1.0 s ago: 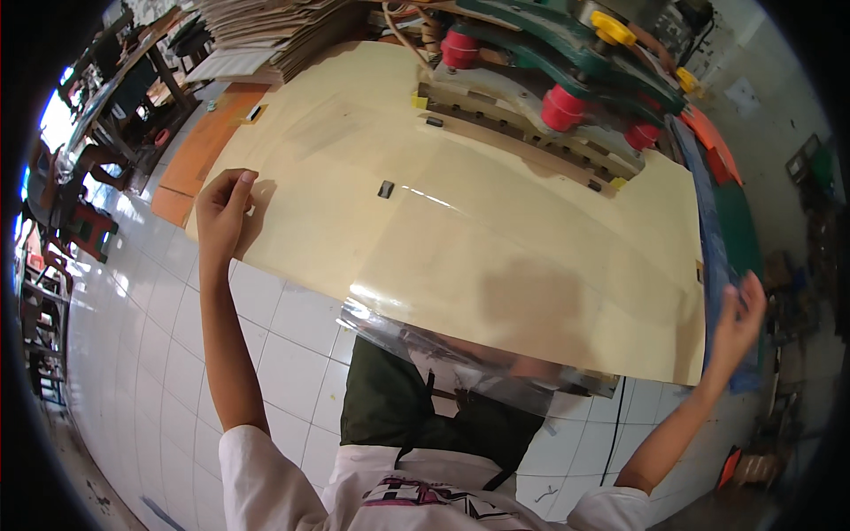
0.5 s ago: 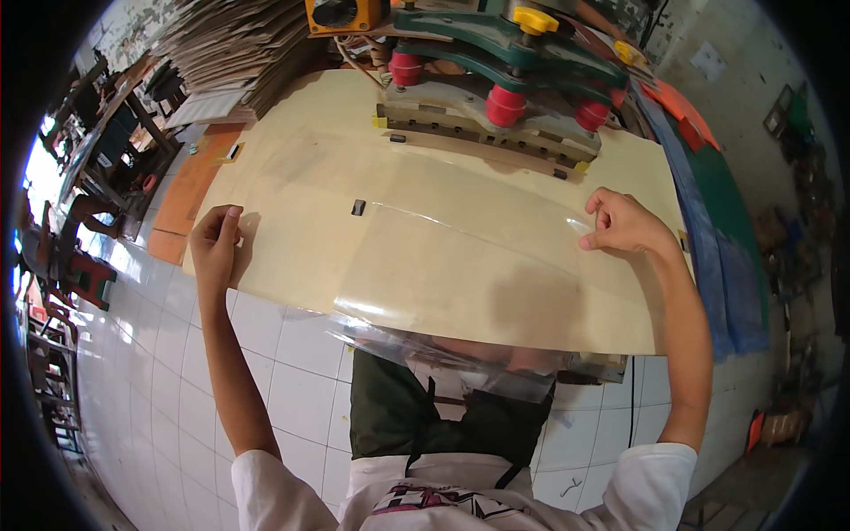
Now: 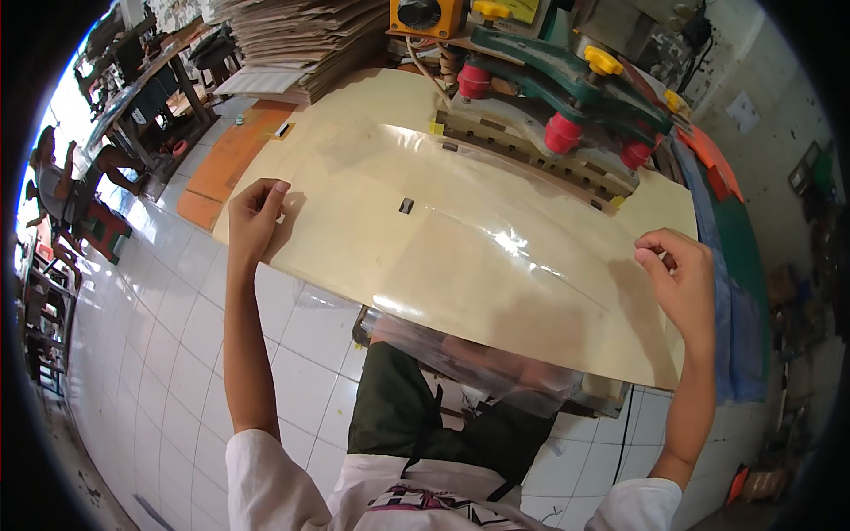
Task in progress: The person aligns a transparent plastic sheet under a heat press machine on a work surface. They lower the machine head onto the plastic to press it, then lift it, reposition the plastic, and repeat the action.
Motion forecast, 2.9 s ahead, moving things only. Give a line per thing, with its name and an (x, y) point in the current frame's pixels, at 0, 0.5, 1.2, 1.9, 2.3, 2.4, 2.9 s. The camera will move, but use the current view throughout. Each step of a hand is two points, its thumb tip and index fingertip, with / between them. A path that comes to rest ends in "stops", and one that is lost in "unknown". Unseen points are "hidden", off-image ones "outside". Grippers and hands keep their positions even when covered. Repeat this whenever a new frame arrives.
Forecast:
transparent plastic sheet: (494, 263) (563, 234) (554, 205) (538, 210) (539, 207) stops
left hand: (284, 185)/(286, 190) (456, 143)/(456, 103) (437, 30)/(419, 23) (439, 35)/(414, 33) (437, 31)/(415, 31) stops
right hand: (646, 254)/(646, 249) (717, 207)/(722, 199) (728, 203)/(728, 197) (694, 179)/(698, 178) (705, 158)/(702, 175) (709, 149)/(701, 171) (706, 127)/(697, 166)

